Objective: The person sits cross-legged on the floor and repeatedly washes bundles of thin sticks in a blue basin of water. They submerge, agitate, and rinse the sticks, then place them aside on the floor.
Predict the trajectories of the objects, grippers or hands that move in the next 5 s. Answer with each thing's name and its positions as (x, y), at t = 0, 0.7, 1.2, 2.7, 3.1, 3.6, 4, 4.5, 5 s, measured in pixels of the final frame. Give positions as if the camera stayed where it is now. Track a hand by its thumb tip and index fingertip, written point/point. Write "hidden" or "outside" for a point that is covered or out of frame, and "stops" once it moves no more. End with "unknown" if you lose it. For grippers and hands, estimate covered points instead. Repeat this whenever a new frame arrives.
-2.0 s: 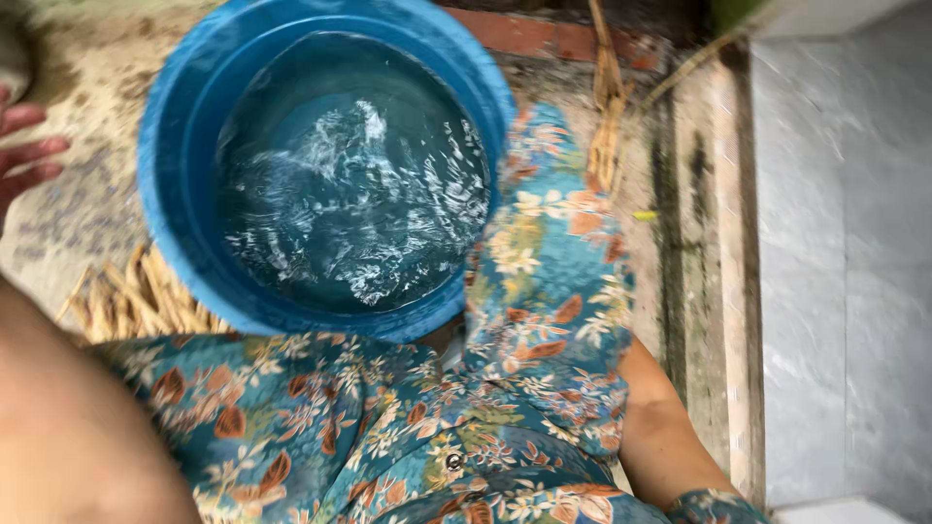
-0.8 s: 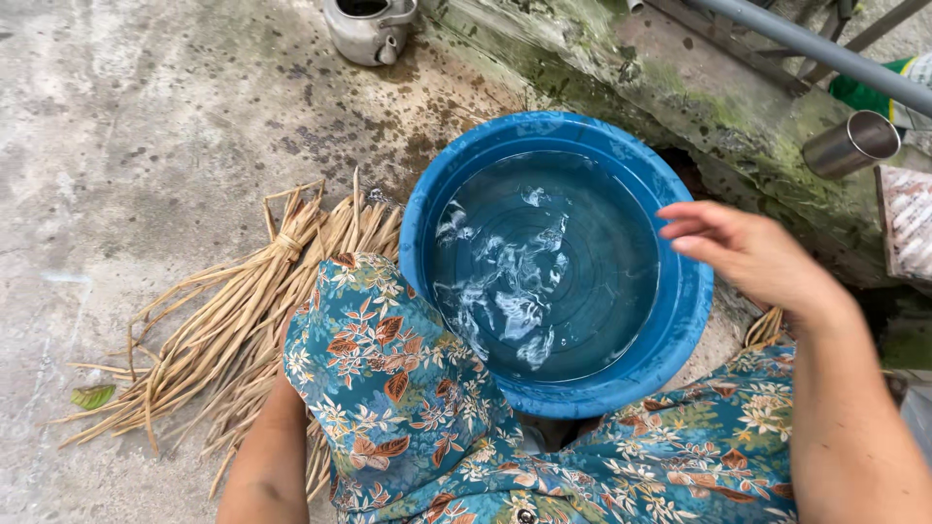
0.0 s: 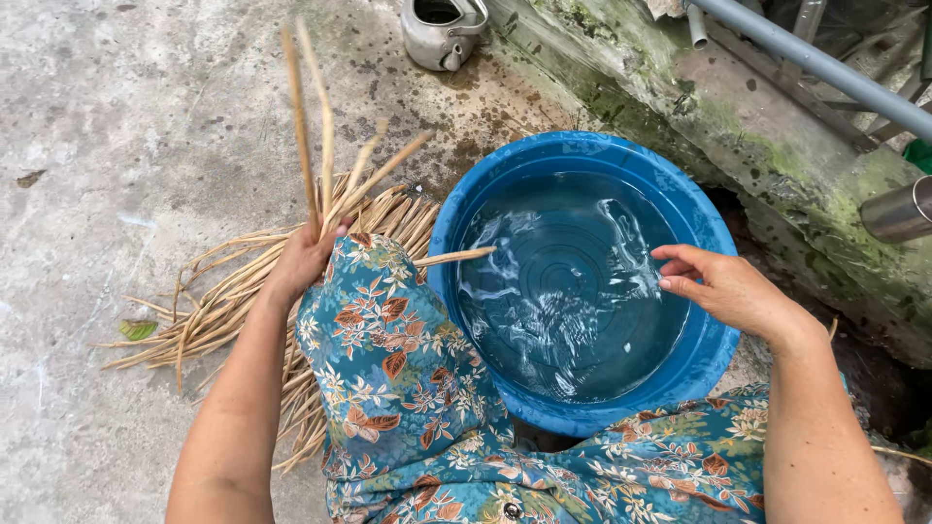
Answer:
small bunch of thin tan sticks: (326, 215) (566, 235) (564, 221) (544, 286) (560, 277) (589, 259) (564, 278) (569, 262) (613, 323)
left hand: (343, 227)/(346, 222) (588, 255)/(567, 254) (558, 243)/(544, 238) (543, 274)/(548, 252) (532, 282)/(531, 264) (531, 322)/(528, 308) (553, 370)/(544, 355) (554, 301)/(558, 310) (582, 340)/(564, 332)
right hand: (665, 285)/(656, 256) (558, 309)/(587, 220) (577, 242)/(620, 193) (549, 317)/(554, 319) (553, 309)/(571, 302) (582, 295)/(598, 291) (550, 327)/(552, 336) (545, 284)/(539, 288) (658, 286)/(647, 285)

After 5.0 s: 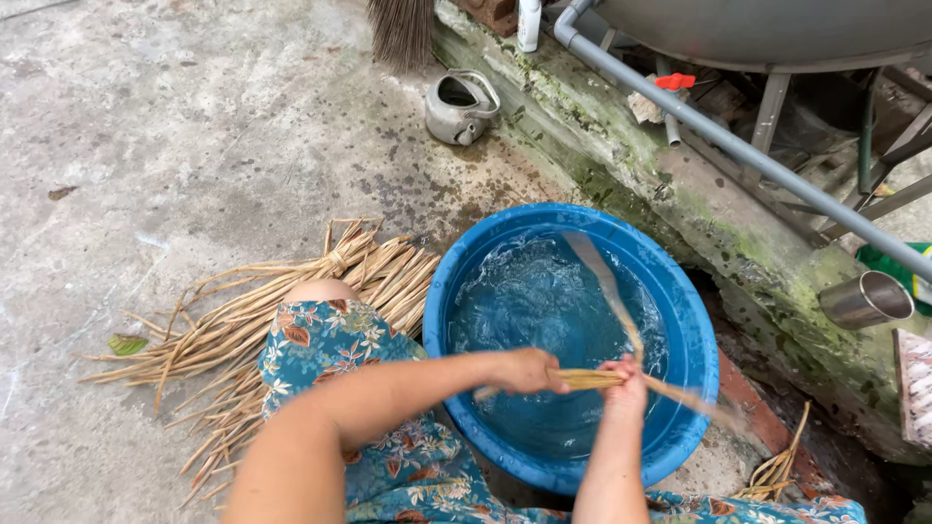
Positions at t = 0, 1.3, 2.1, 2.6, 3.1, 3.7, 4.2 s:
small bunch of thin tan sticks: (597, 378) (561, 300) (554, 308) (564, 327) (545, 283) (561, 364) (544, 296)
left hand: (567, 390)/(550, 382) (527, 322)/(532, 324) (519, 319)/(514, 328) (548, 370)/(534, 379) (527, 312)/(529, 318) (526, 352)/(516, 362) (533, 338)/(530, 339)
right hand: (640, 348)/(631, 347) (662, 356)/(623, 336) (661, 370)/(629, 354) (572, 329)/(561, 322) (609, 330)/(577, 320) (653, 379)/(640, 371) (546, 316)/(531, 313)

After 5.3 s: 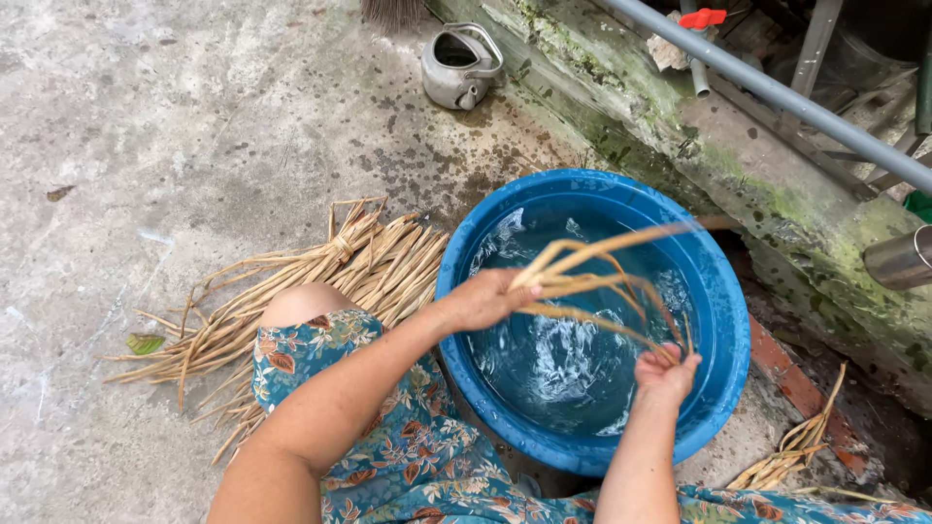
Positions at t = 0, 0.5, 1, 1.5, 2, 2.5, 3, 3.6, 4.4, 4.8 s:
small bunch of thin tan sticks: (568, 269) (576, 308) (585, 305) (580, 312) (556, 275) (576, 294) (578, 315) (573, 296) (573, 295) (547, 263)
left hand: (539, 296)/(541, 290) (559, 326)/(549, 327) (546, 308)/(544, 303) (550, 341)/(539, 331) (517, 281)/(508, 282) (553, 316)/(551, 309) (558, 332)/(555, 334) (559, 303)/(544, 329) (553, 311)/(549, 321) (524, 279)/(526, 280)
right hand: (702, 347)/(673, 341) (592, 294)/(583, 294) (692, 330)/(678, 330) (564, 305)/(558, 308) (700, 345)/(685, 335) (577, 289)/(570, 300) (629, 298)/(616, 304) (580, 293)/(572, 297) (585, 294)/(575, 296) (649, 310)/(637, 306)

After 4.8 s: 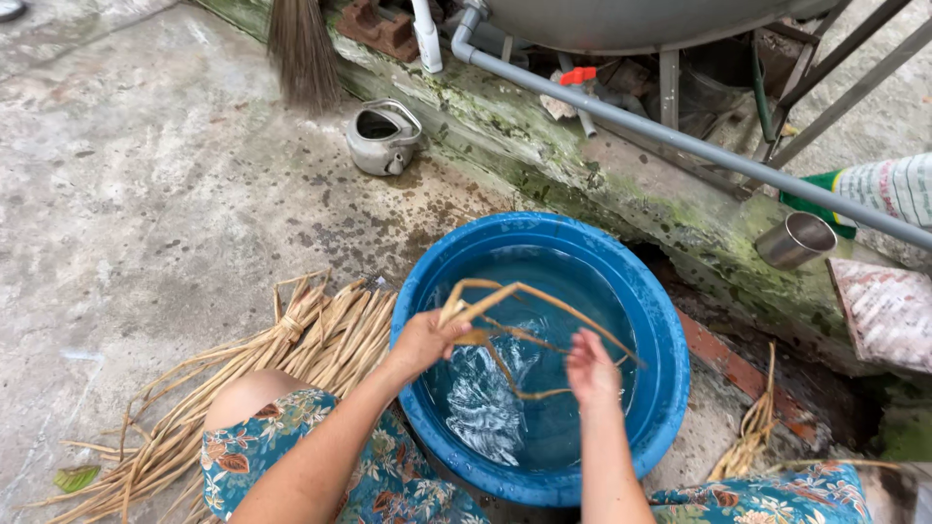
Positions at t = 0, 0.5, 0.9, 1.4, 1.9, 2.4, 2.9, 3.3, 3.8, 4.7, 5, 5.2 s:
small bunch of thin tan sticks: (488, 309) (508, 328) (506, 329) (499, 308) (509, 335) (458, 305) (525, 375) (535, 387) (491, 314) (488, 327) (517, 335) (564, 364)
left hand: (470, 328)/(472, 328) (496, 352)/(488, 359) (491, 351)/(491, 346) (482, 323)/(482, 316) (496, 360)/(495, 356) (438, 320)/(441, 334) (506, 410)/(497, 409) (485, 392)/(484, 400) (474, 382)/(475, 364) (500, 389)/(495, 397) (526, 405)/(514, 422) (524, 415)/(507, 432)
right hand: (593, 333)/(582, 332) (507, 338)/(503, 349) (576, 336)/(569, 339) (543, 325)/(534, 337) (522, 334)/(517, 342) (580, 340)/(561, 346) (530, 343)/(520, 340) (642, 365)/(624, 354) (488, 383)/(502, 366) (507, 367)/(510, 364) (515, 354)/(511, 356) (575, 341)/(565, 342)

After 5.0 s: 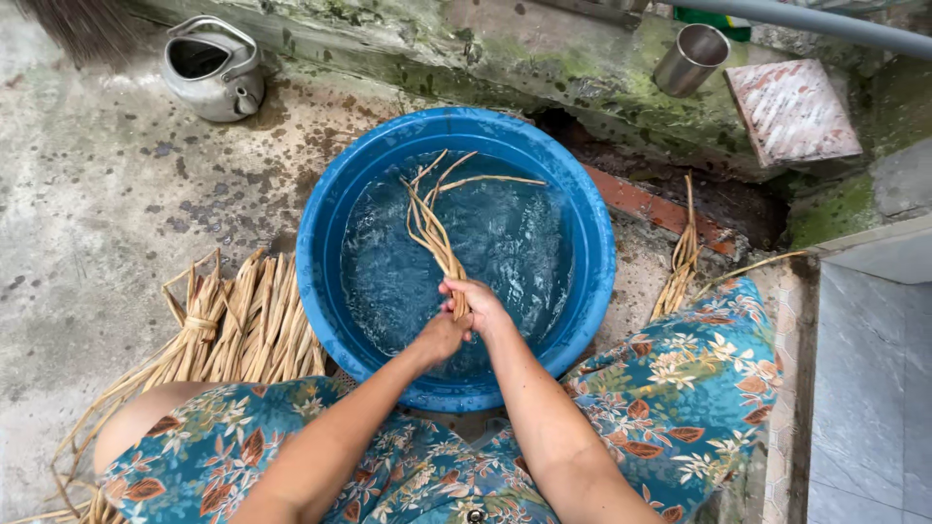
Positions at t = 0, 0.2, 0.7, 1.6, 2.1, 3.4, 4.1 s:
small bunch of thin tan sticks: (441, 250) (494, 264) (416, 235) (415, 240) (468, 289) (415, 233) (444, 226)
left hand: (472, 316)/(466, 334) (467, 330)/(457, 351) (398, 271)/(406, 286) (419, 294)/(417, 311) (424, 324)/(426, 341) (431, 276)/(434, 280) (436, 268)/(441, 273)
right hand: (445, 271)/(442, 274) (501, 236)/(492, 241) (458, 238)/(434, 242) (406, 260)/(398, 257) (548, 245)/(528, 244) (418, 250)/(404, 244) (501, 218)/(466, 220)

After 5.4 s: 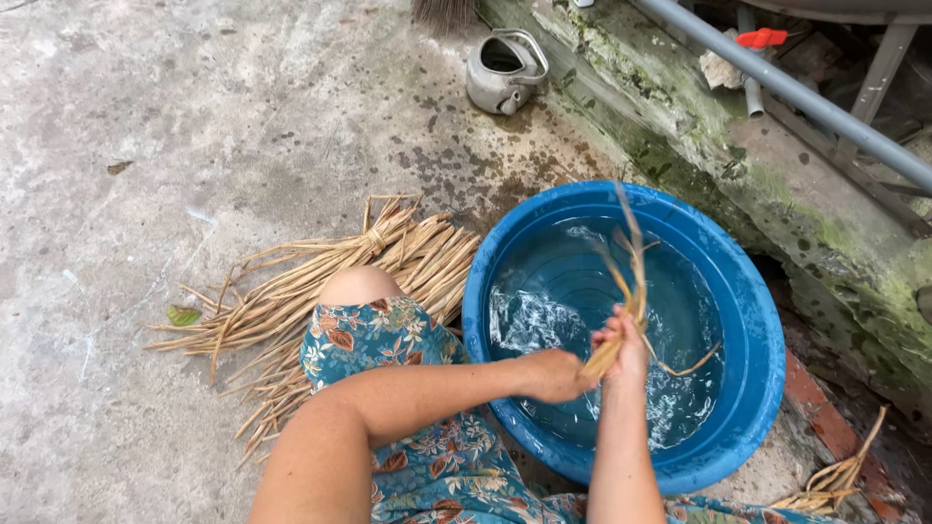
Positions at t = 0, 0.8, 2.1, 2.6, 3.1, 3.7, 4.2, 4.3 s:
small bunch of thin tan sticks: (619, 332) (638, 363) (629, 388) (624, 371) (575, 314) (574, 331) (579, 329) (583, 336)
left hand: (595, 382)/(573, 391) (584, 392)/(570, 389) (594, 396)/(584, 392) (590, 371)/(590, 375) (551, 333)/(533, 304) (539, 407)/(537, 394) (559, 407)/(558, 397) (546, 383)/(539, 379)
right hand: (631, 314)/(618, 308) (674, 326)/(661, 317) (730, 380)/(722, 373) (757, 406)/(731, 391) (623, 370)/(623, 369) (549, 369)/(538, 377) (594, 389)/(588, 387) (603, 399)/(602, 399)

